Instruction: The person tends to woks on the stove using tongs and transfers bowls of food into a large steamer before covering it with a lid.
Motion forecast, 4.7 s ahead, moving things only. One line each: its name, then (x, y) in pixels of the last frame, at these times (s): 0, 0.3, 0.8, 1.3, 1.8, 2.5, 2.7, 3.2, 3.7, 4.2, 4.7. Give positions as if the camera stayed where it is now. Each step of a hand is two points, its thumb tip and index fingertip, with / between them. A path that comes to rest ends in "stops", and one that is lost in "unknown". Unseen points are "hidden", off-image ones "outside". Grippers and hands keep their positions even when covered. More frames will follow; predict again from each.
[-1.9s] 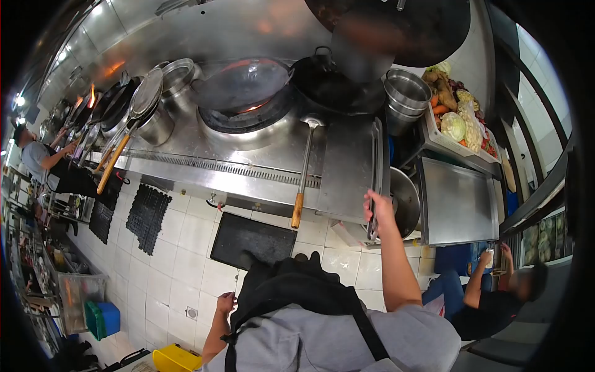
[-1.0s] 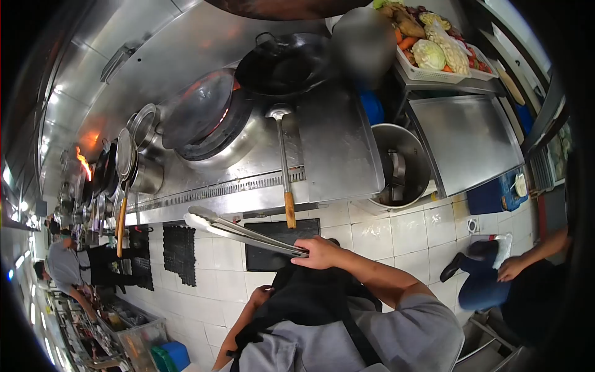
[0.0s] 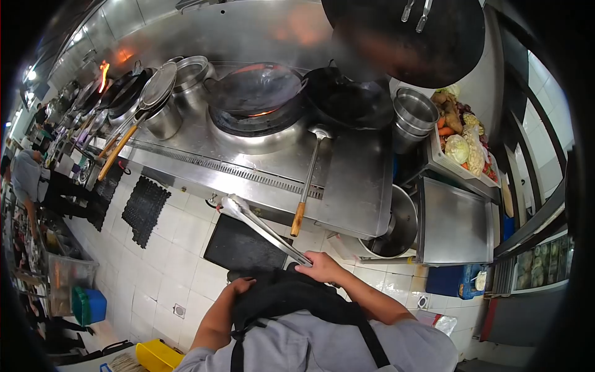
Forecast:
long steel tongs: (267, 232) (262, 229) (254, 236) (243, 239) (283, 263) (271, 274) (267, 271) (260, 264) (259, 262) (260, 265) (259, 267)
left hand: (256, 278)/(253, 276) (252, 281)/(249, 278) (240, 289)/(238, 289) (229, 284)/(227, 285) (203, 294)/(204, 294) (173, 264)/(175, 267) (188, 278)/(189, 280) (172, 280)/(173, 285) (184, 279)/(183, 280) (175, 280)/(175, 282) (178, 280)/(178, 283)
right hand: (298, 265)/(306, 260) (290, 259)/(298, 254) (274, 262)/(281, 262) (262, 267)/(272, 270) (287, 276)/(298, 273) (268, 286)/(277, 292) (266, 284)/(273, 291) (259, 276)/(268, 282) (259, 275)/(267, 281) (259, 277)/(267, 284) (259, 281)/(267, 286)

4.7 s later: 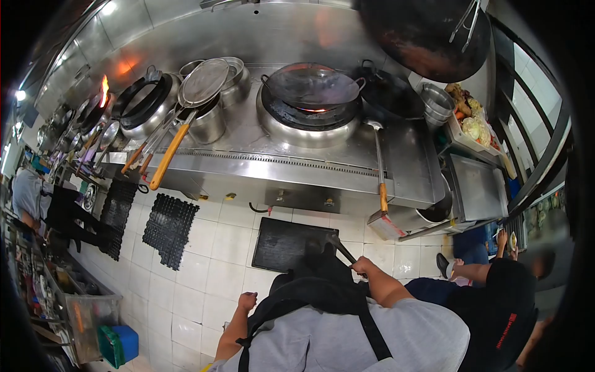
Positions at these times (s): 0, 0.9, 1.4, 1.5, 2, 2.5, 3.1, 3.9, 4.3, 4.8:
long steel tongs: (346, 253) (349, 255) (365, 290) hidden hidden hidden (318, 248) (309, 245) (210, 315) outside
left hand: (257, 290)/(256, 294) (258, 299)/(255, 298) (255, 261)/(252, 261) (261, 254)/(258, 252) (239, 327)/(239, 331) (263, 327)/(266, 331) (245, 302)/(244, 308) (265, 292)/(261, 292) (254, 330)/(256, 303) outside
right hand: (349, 266)/(357, 268) (350, 266)/(357, 271) (360, 301)/(366, 302) (371, 286)/(376, 289) (339, 240)/(346, 238) (298, 260)/(307, 254) (328, 251)/(340, 249) (316, 250)/(325, 253) (253, 324)/(257, 326) outside

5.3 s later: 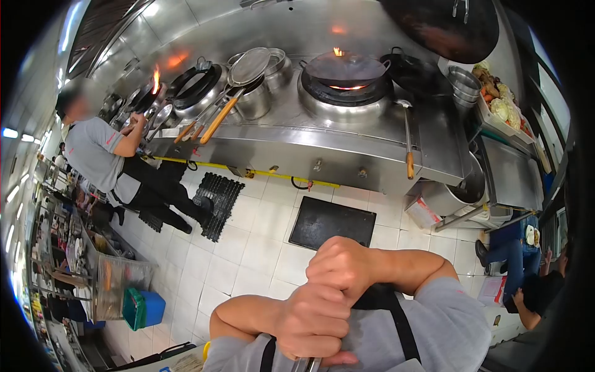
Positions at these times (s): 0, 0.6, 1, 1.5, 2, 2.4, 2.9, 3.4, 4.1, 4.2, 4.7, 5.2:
long steel tongs: (307, 365) (420, 235) (426, 203) (418, 187) (412, 188) (415, 194) (412, 197) (408, 200) (405, 205) (404, 206) (402, 209) hidden
left hand: (351, 350)/(312, 335) (451, 212)/(420, 197) (450, 189)/(424, 174) (439, 174)/(416, 160) (432, 174)/(408, 162) (431, 185)/(413, 169) (430, 190)/(413, 172) (426, 190)/(409, 174) (422, 195)/(403, 178) (421, 195)/(403, 178) (416, 200)/(402, 183) (413, 179)/(390, 177)
right hand: (316, 292)/(333, 280) (404, 176)/(411, 170) (415, 158)/(420, 150) (405, 148)/(408, 140) (396, 150)/(399, 143) (400, 151)/(403, 144) (399, 153)/(404, 146) (396, 153)/(400, 146) (391, 155)/(396, 149) (390, 156)/(395, 148) (386, 155)/(391, 148) (358, 152)/(356, 139)

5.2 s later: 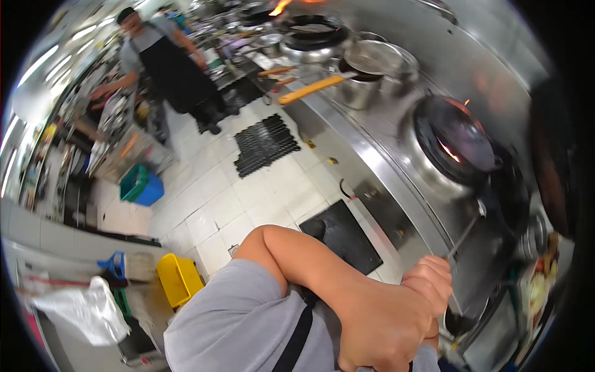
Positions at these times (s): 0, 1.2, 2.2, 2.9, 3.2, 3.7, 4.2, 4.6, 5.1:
left hand: outside/(377, 359) (260, 263)/(261, 236) (147, 132)/(161, 134) (153, 124)/(167, 127) (160, 125)/(173, 128) (155, 122)/(175, 128) (152, 122)/(179, 124) (145, 122)/(171, 131) (115, 136)/(125, 138)
right hand: (393, 292)/(404, 279) (287, 191)/(295, 176) (198, 125)/(201, 117) (204, 121)/(207, 113) (210, 120)/(213, 113) (212, 118)/(216, 110) unknown

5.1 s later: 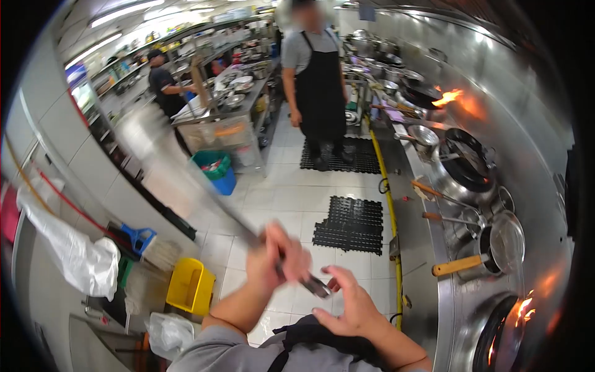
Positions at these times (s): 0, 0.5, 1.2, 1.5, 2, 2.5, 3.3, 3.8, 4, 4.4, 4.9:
long steel tongs: (228, 214) (223, 168) (305, 271) (351, 276) (332, 316) (442, 337) outside outside outside outside outside
left hand: (269, 244)/(283, 258) (241, 173)/(243, 184) (284, 287)/(283, 288) (332, 293)/(329, 294) (312, 323)/(311, 322) outside/(433, 369) (375, 366)/(368, 362) (329, 343)/(323, 340) (328, 342)/(326, 338) (353, 334)/(348, 333) (326, 336)/(326, 332)
right hand: (323, 302)/(329, 278) (339, 323)/(342, 316) (340, 340)/(341, 337) (347, 340)/(348, 337) (380, 365)/(382, 361) outside/(404, 369) outside outside outside outside outside

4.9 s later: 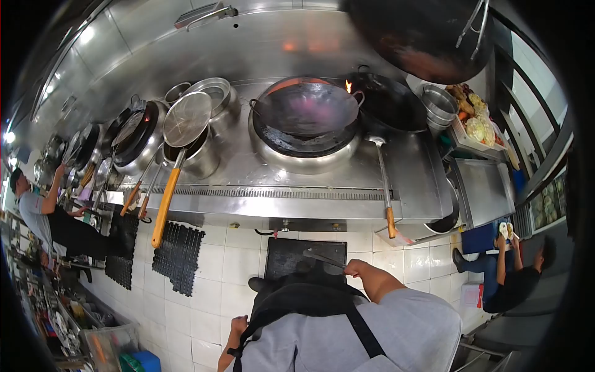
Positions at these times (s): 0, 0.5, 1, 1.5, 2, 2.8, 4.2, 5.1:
long steel tongs: (330, 261) (344, 258) (428, 191) (433, 169) (431, 175) (428, 214) (423, 235) (428, 237)
black two-handled wok: (389, 102) (389, 102) (389, 102) (389, 102) (392, 110) (406, 132) (410, 143) (412, 143)
steel wok ladle with wooden handle: (385, 183) (385, 183) (385, 183) (385, 183) (385, 183) (385, 183) (343, 201) (347, 189)
left hand: (250, 317)/(247, 315) (244, 287)/(243, 288) (248, 267)/(247, 270) (256, 265)/(254, 264) (281, 261)/(278, 261) (279, 264)/(276, 267) (331, 236)/(327, 242) (338, 226)/(331, 234)
right hand: (342, 271)/(349, 272) (367, 281)/(371, 284) (427, 205)/(426, 210) (433, 179)/(430, 188) (430, 190)/(426, 200) (426, 233)/(418, 234) (421, 260)/(412, 261) (425, 258)/(417, 259)

